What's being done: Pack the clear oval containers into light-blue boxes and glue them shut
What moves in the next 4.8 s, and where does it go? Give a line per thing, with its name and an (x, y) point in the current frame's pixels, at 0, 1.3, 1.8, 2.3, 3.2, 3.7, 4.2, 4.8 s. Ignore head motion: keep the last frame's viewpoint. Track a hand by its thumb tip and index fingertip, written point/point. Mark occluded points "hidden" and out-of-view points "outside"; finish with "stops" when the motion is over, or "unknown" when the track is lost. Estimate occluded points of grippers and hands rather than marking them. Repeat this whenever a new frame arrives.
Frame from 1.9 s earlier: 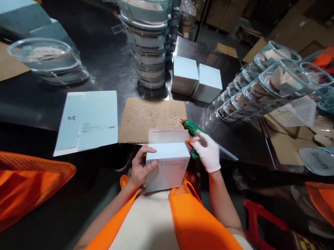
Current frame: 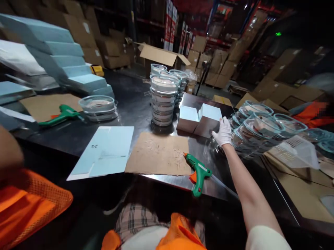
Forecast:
light-blue box: (103, 151) (103, 151) (103, 151) (103, 151) (103, 151) (103, 151) (103, 151) (109, 147)
right hand: (212, 131)/(220, 120) (176, 173)/(177, 174) (210, 126)/(214, 115) (211, 127)/(212, 114) unknown

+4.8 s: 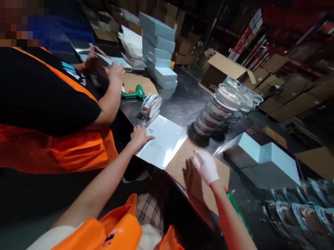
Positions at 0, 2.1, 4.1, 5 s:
green hot glue gun: (235, 207) (235, 207) hidden outside
light-blue box: (160, 141) (161, 237) (187, 224) (198, 231)
left hand: (155, 137)/(147, 130) (150, 241)/(168, 218) (188, 210)/(183, 199) (202, 230)/(202, 220)
right hand: (194, 157)/(193, 153) outside/(195, 229) unknown

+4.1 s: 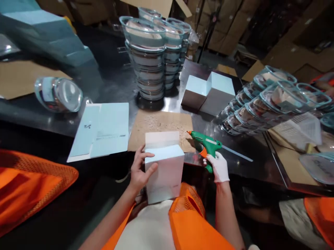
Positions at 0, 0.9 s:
light-blue box: (164, 170) (172, 169)
left hand: (155, 162)/(151, 157) (171, 166)/(168, 160)

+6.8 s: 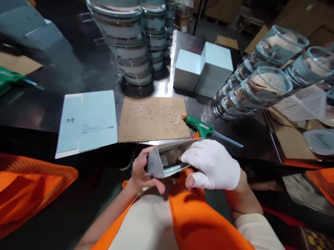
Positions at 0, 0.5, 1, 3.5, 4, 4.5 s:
light-blue box: (170, 160) (177, 157) (166, 153) (160, 156) (163, 159) (153, 161)
right hand: (185, 191)/(179, 165) (180, 156)/(183, 143) (184, 148)/(196, 137) (199, 126)/(195, 137) (172, 131)/(171, 128) (165, 152)/(161, 146)

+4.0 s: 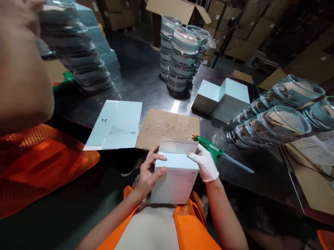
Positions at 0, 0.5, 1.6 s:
light-blue box: (174, 175) (167, 175) (210, 71)
left hand: (165, 165)/(161, 159) (161, 162)/(163, 165) (204, 73)/(200, 74)
right hand: (188, 149)/(185, 146) (178, 169)/(175, 162) (220, 124)/(218, 121)

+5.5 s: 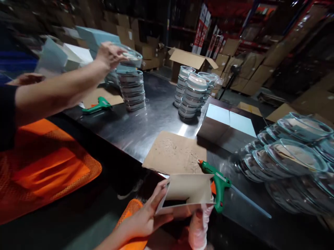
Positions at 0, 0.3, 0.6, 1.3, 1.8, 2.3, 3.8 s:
green hot glue gun: (217, 181) (217, 181) (217, 181) (227, 179) (200, 208) (211, 200) (208, 171)
light-blue box: (186, 197) (183, 203) (172, 201) (175, 203) (179, 209) (179, 204) (176, 197)
left hand: (169, 221)/(168, 186) (167, 217)/(171, 193) (161, 212)/(158, 202) (169, 190)/(167, 184) (179, 193)/(178, 187) (176, 195)/(174, 188) (172, 188)/(170, 185)
right hand: (198, 208)/(205, 187) (199, 204)/(202, 191) (209, 201)/(210, 192) (222, 186)/(225, 194) (189, 217)/(195, 221) (198, 211)/(203, 215) (187, 199)/(184, 187)

